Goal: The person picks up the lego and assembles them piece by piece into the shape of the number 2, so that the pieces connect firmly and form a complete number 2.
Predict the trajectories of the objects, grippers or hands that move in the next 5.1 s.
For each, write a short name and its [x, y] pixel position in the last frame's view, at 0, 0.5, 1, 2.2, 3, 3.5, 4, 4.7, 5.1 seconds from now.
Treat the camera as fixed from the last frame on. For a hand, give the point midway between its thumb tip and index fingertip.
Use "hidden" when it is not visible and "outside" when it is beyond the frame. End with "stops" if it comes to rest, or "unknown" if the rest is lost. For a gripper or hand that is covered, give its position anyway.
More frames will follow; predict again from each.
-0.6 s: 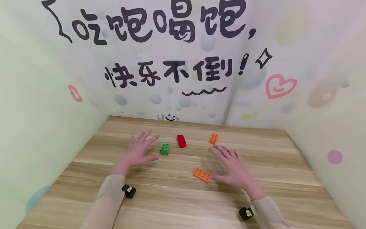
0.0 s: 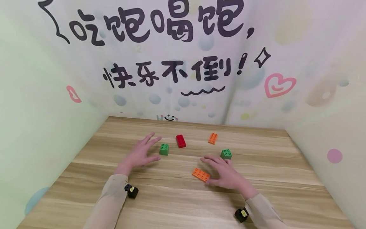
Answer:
flat orange lego plate: [201, 175] [200, 174] [200, 174] [199, 174] [197, 167] [196, 165] stops
right hand: [202, 170] [201, 176] [202, 175] [202, 173] [200, 167] [200, 164] stops

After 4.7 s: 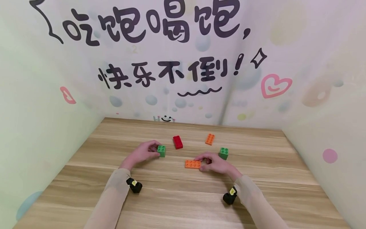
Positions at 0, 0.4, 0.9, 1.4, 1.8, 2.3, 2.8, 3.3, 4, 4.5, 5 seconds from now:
green square lego brick: [161, 151] [162, 151] [165, 151] [172, 150] [176, 153] [179, 154] [184, 157] [186, 158] [188, 159] stops
left hand: [160, 151] [161, 151] [164, 149] [171, 151] [175, 153] [178, 153] [183, 156] [185, 156] [187, 158] stops

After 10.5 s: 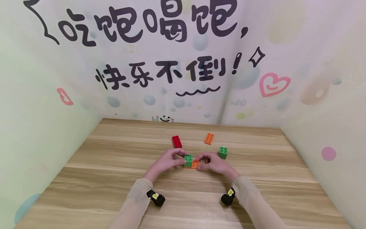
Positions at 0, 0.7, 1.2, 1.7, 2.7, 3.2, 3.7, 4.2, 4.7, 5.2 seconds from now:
left hand: [187, 158] [186, 155] [184, 152] [180, 145] [178, 138] [179, 140] [177, 142] [176, 144] [174, 146] [174, 147]

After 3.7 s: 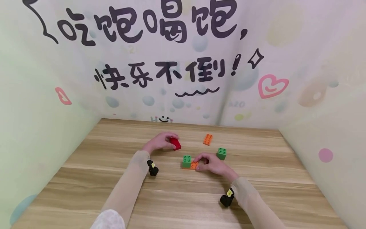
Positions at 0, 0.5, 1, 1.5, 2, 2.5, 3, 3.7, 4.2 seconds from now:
left hand: [176, 142] [175, 144] [173, 147] [173, 148] [173, 148] [173, 148] [173, 148] [172, 150] [175, 148]

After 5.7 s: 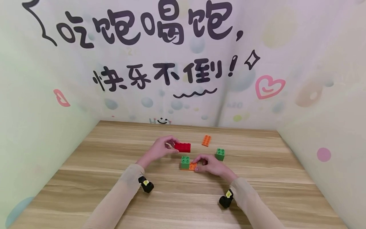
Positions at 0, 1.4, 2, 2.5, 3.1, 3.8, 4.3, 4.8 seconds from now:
long red lego brick: [182, 148] [189, 150] [190, 152] [188, 155] [190, 155] stops
left hand: [179, 147] [184, 151] [185, 153] [184, 155] [186, 155] stops

